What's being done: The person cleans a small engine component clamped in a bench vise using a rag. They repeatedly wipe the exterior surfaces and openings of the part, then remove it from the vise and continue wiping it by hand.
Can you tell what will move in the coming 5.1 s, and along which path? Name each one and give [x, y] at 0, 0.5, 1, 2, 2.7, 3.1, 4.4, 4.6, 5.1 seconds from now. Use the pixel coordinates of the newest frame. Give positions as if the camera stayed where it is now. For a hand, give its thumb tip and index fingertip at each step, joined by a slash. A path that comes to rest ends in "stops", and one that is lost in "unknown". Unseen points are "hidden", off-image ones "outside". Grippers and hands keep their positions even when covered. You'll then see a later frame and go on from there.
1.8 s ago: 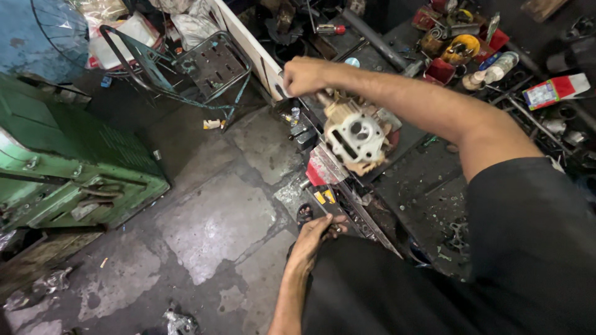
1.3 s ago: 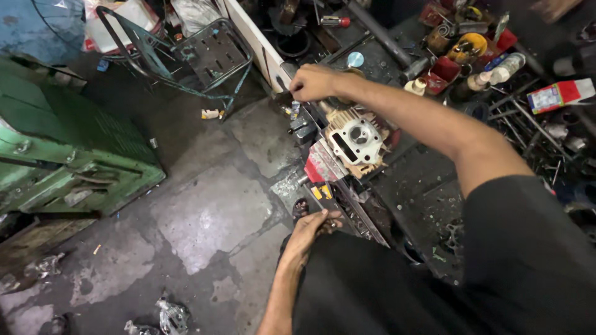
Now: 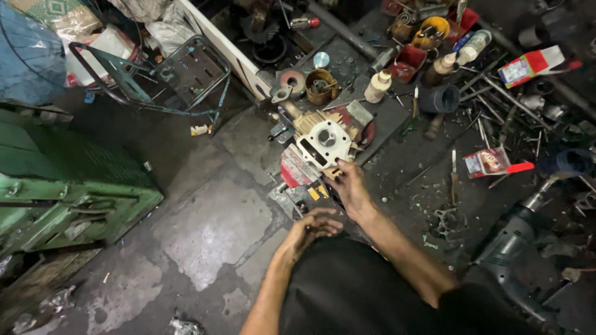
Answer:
thin dark rod: [301, 215] hidden hidden hidden hidden [339, 212] [352, 205] [337, 188] hidden
left hand: [318, 221]/[335, 212] [291, 191]/[294, 182] [294, 183]/[297, 184] [248, 143]/[252, 141] [267, 139]/[260, 128] [330, 180]/[320, 140] [352, 210]/[352, 196] [327, 190]/[331, 148] [316, 167]/[329, 131]
right hand: [340, 166]/[334, 158] [338, 165]/[328, 162] [327, 161]/[321, 149] [384, 183]/[387, 171] [390, 157]/[388, 151] [330, 181]/[326, 174] [353, 213]/[355, 195] [344, 196]/[343, 186] [338, 181]/[336, 170]

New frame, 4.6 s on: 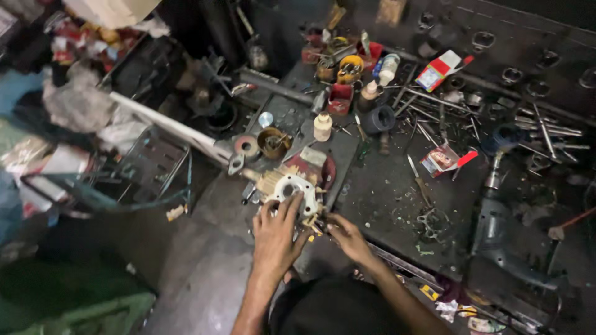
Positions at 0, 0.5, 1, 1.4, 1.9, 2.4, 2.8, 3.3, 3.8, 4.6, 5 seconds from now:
left hand: [311, 234]/[301, 195] [294, 215]/[295, 180] [285, 212]/[290, 182] [289, 210]/[295, 176] [290, 216]/[293, 173] [291, 218]/[293, 168] [290, 218]/[291, 164] [319, 266]/[334, 245] [332, 247]/[338, 239] [329, 227]/[329, 219] [324, 226]/[327, 217]
right hand: [330, 229]/[327, 218] [320, 217]/[315, 206] [318, 222]/[315, 210] [318, 213]/[326, 207] [324, 224]/[324, 209] [318, 221]/[312, 217] [320, 221]/[310, 219] [345, 151]/[347, 136] [326, 123]/[326, 104] [305, 192]/[301, 177] [327, 125]/[330, 105]

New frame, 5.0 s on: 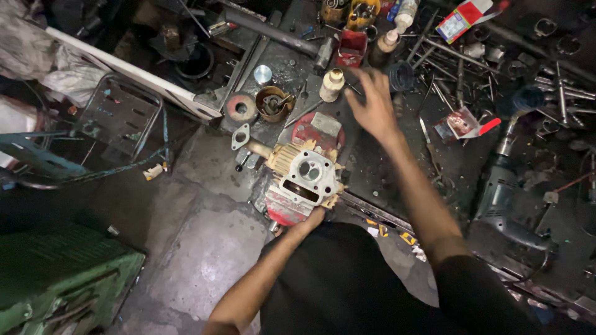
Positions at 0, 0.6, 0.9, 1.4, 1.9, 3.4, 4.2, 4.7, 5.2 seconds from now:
left hand: [331, 197]/[333, 186] [333, 197]/[332, 183] [335, 198]/[331, 182] [332, 200]/[328, 188] [334, 204]/[329, 190] [334, 200]/[331, 190] [339, 212]/[346, 204] [341, 207]/[347, 199] [335, 196]/[332, 184]
right hand: [346, 93]/[351, 70] [336, 90]/[337, 72] [401, 90]/[353, 92] [328, 192]/[322, 178] [330, 200]/[319, 178] [354, 125]/[358, 115] [283, 75]/[258, 70] [276, 92]/[248, 44] [328, 184]/[312, 156]

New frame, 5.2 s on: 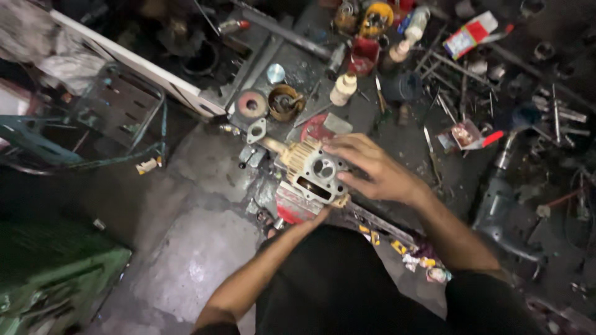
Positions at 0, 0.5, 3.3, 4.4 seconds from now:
left hand: [336, 198]/[333, 186] [335, 198]/[333, 187] [199, 125]/[222, 118] [420, 244]/[382, 199]
right hand: [340, 178]/[327, 149] [340, 193]/[331, 163] [337, 165]/[342, 158] [431, 249]/[450, 240]

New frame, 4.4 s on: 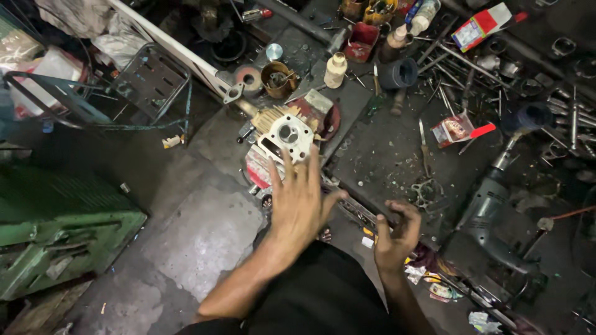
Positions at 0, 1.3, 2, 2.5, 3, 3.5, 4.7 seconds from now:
left hand: [349, 194]/[313, 145] [318, 145]/[330, 138] [318, 155]/[329, 149] [322, 156]/[337, 153] [318, 159]/[331, 154] [312, 166]/[325, 160] [309, 157]/[326, 151]
right hand: [380, 214]/[396, 205] [318, 136]/[340, 124] [310, 137]/[337, 123] [318, 139]/[336, 124] [317, 137]/[343, 124] [323, 138]/[341, 122] [321, 139]/[347, 131]

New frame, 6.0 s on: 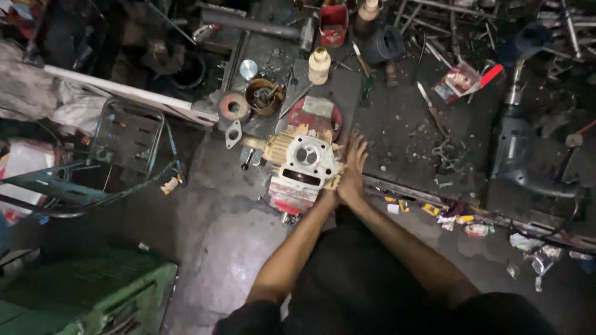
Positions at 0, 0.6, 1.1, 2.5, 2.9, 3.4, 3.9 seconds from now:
right hand: [338, 157]/[351, 135] [341, 152]/[366, 132] [345, 144]/[367, 124] [338, 165]/[352, 143] [340, 158]/[363, 135] [341, 162]/[360, 140] [344, 165]/[361, 141]

